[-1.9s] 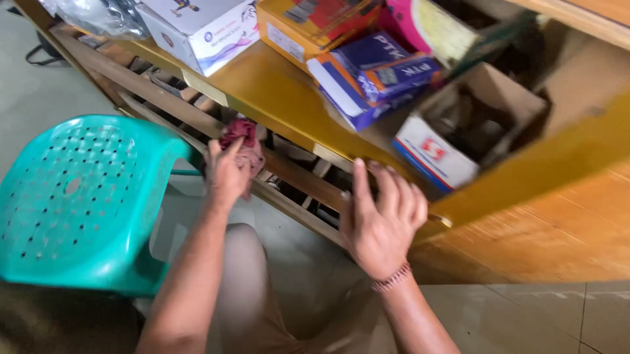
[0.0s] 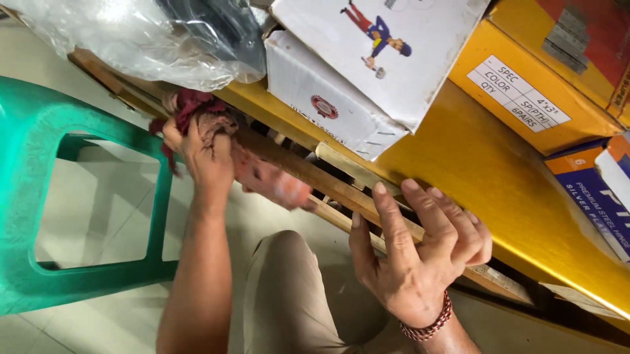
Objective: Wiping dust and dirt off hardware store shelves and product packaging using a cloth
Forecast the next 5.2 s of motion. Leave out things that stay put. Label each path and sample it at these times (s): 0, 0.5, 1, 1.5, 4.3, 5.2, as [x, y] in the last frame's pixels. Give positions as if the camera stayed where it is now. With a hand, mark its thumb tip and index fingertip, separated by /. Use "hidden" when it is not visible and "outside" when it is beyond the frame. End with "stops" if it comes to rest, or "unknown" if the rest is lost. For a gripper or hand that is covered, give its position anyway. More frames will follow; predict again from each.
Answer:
maroon and pink cloth: [224, 136] [286, 183] [292, 189] [144, 102] [151, 95] [179, 116]
left hand: [221, 141]/[214, 126] [263, 176]/[266, 167] [322, 199]/[294, 187] [178, 100]/[177, 97] [188, 125]/[176, 100] [180, 122]/[173, 91]
right hand: [364, 211]/[378, 187] [370, 213]/[380, 190] [371, 212]/[384, 186] [365, 199]/[382, 181] [329, 207]/[391, 180] [222, 180]/[238, 133]

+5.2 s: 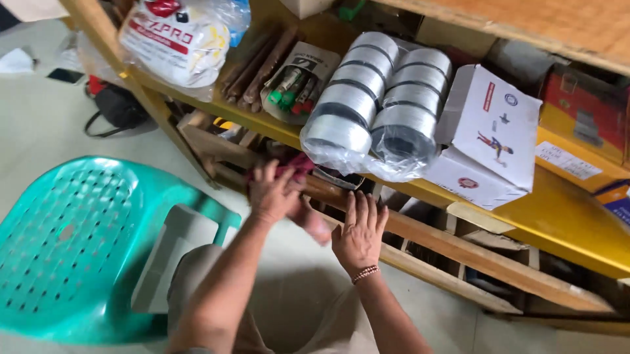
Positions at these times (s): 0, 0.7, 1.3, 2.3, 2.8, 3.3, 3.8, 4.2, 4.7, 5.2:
maroon and pink cloth: [295, 187] [220, 154] [230, 157] [219, 170] [198, 159] [259, 186] [314, 205] [290, 194] [269, 191] [286, 197]
left hand: [295, 191]/[293, 169] [220, 139]/[218, 128] [234, 155]/[234, 141] [230, 159]/[212, 161] [201, 150]/[198, 148] [261, 181]/[241, 177] [299, 205]/[291, 200] [300, 187]/[285, 185] [296, 190]/[276, 185] [300, 203]/[293, 197]
right hand: [338, 230]/[353, 193] [291, 207]/[303, 173] [290, 206]/[298, 173] [290, 205]/[297, 174] [293, 209]/[297, 175] [306, 217]/[299, 183] [332, 217]/[351, 194] [338, 230]/[358, 201] [356, 241]/[383, 211] [367, 240]/[390, 212]

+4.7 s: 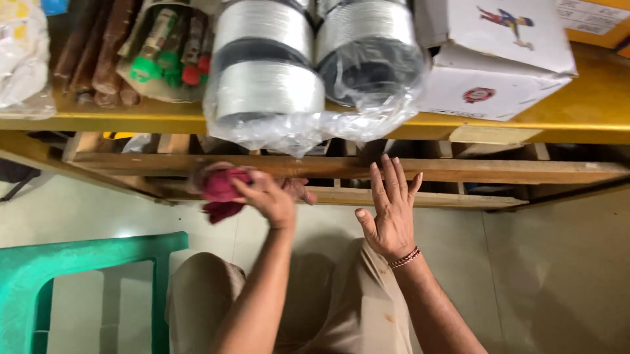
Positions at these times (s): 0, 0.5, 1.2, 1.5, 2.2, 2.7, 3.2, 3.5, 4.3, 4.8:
maroon and pink cloth: [228, 188] [252, 186] [241, 209] [167, 206] [185, 206] [270, 200] [272, 193] [267, 198] [315, 205] [407, 228]
left hand: [259, 175]/[234, 177] [271, 186]/[261, 182] [236, 216]/[231, 211] [179, 185]/[166, 179] [206, 191]/[192, 181] [274, 206]/[250, 190] [281, 198]/[275, 204] [266, 200]/[260, 203] [315, 219]/[318, 221] [257, 226]/[265, 215]
right hand: [355, 214]/[372, 164] [366, 208]/[381, 162] [337, 237]/[346, 191] [280, 268]/[275, 233] [282, 256]/[279, 233] [290, 250]/[287, 228] [311, 249]/[308, 227] [329, 241]/[328, 219] [310, 198]/[320, 192] [442, 216]/[447, 211]

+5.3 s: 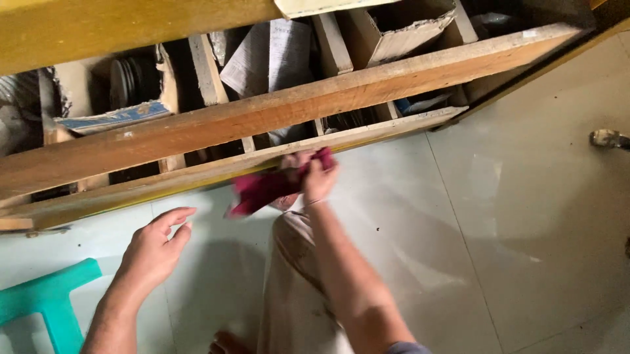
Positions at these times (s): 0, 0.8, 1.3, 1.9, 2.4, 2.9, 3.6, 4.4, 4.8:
maroon and pink cloth: [281, 183] [408, 136] [446, 124] [336, 161] [197, 188] [200, 192] [74, 217] [119, 225] [113, 216]
left hand: [186, 227]/[193, 213] [242, 205]/[244, 182] [300, 172]/[309, 134] [253, 189]/[265, 151] [168, 193]/[164, 196] [204, 179]/[191, 180] [53, 219]/[52, 230] [107, 207]/[105, 222] [84, 206]/[90, 218]
right hand: [316, 161]/[323, 157] [406, 128]/[407, 129] [457, 115]/[463, 117] [315, 155]/[313, 160] [190, 174]/[206, 176] [193, 193]/[210, 185] [223, 213]/[236, 185] [113, 198]/[124, 176] [139, 192]/[128, 172]

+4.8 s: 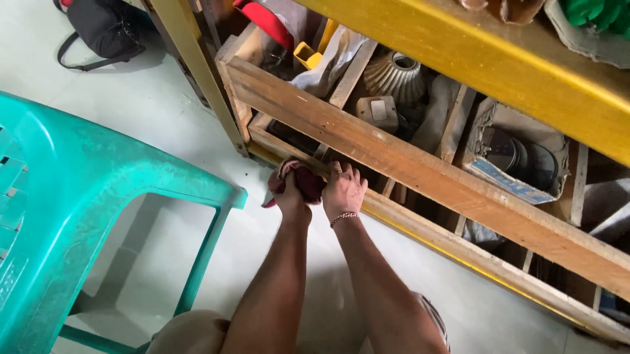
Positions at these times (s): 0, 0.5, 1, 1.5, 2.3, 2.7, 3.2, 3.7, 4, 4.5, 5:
maroon and pink cloth: [297, 183] [297, 179] [273, 163] [413, 245] [450, 263] [526, 331] [524, 338] [390, 242] [338, 211] [365, 220] [259, 118]
left hand: [294, 164]/[279, 170] [296, 164]/[278, 166] [272, 147]/[258, 142] [427, 248]/[412, 233] [459, 263]/[456, 252] [539, 334]/[537, 322] [520, 346]/[529, 329] [397, 231]/[386, 216] [340, 196]/[329, 201] [321, 194]/[356, 178] [275, 106]/[237, 111]
right hand: [334, 185]/[336, 165] [332, 182]/[333, 168] [400, 255]/[413, 237] [596, 320]/[577, 319] [619, 338]/[608, 339] [587, 348]/[538, 309] [549, 317]/[542, 322] [437, 247]/[419, 240] [359, 209]/[357, 202] [370, 227]/[375, 235] [386, 219]/[381, 212]

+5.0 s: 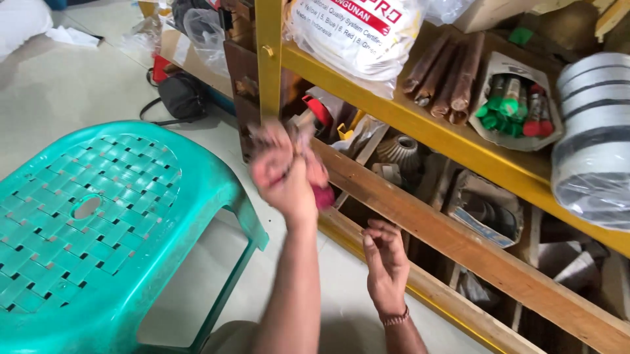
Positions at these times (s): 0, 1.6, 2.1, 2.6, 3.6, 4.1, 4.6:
maroon and pink cloth: [290, 162] [263, 144] outside [271, 43] hidden hidden hidden
left hand: [301, 157]/[279, 156] [240, 149]/[242, 138] [305, 9]/outside [297, 53]/[264, 31] unknown
right hand: [368, 240]/[365, 235] [257, 101]/[288, 55] [257, 114]/[306, 44] [253, 58]/[304, 56] unknown

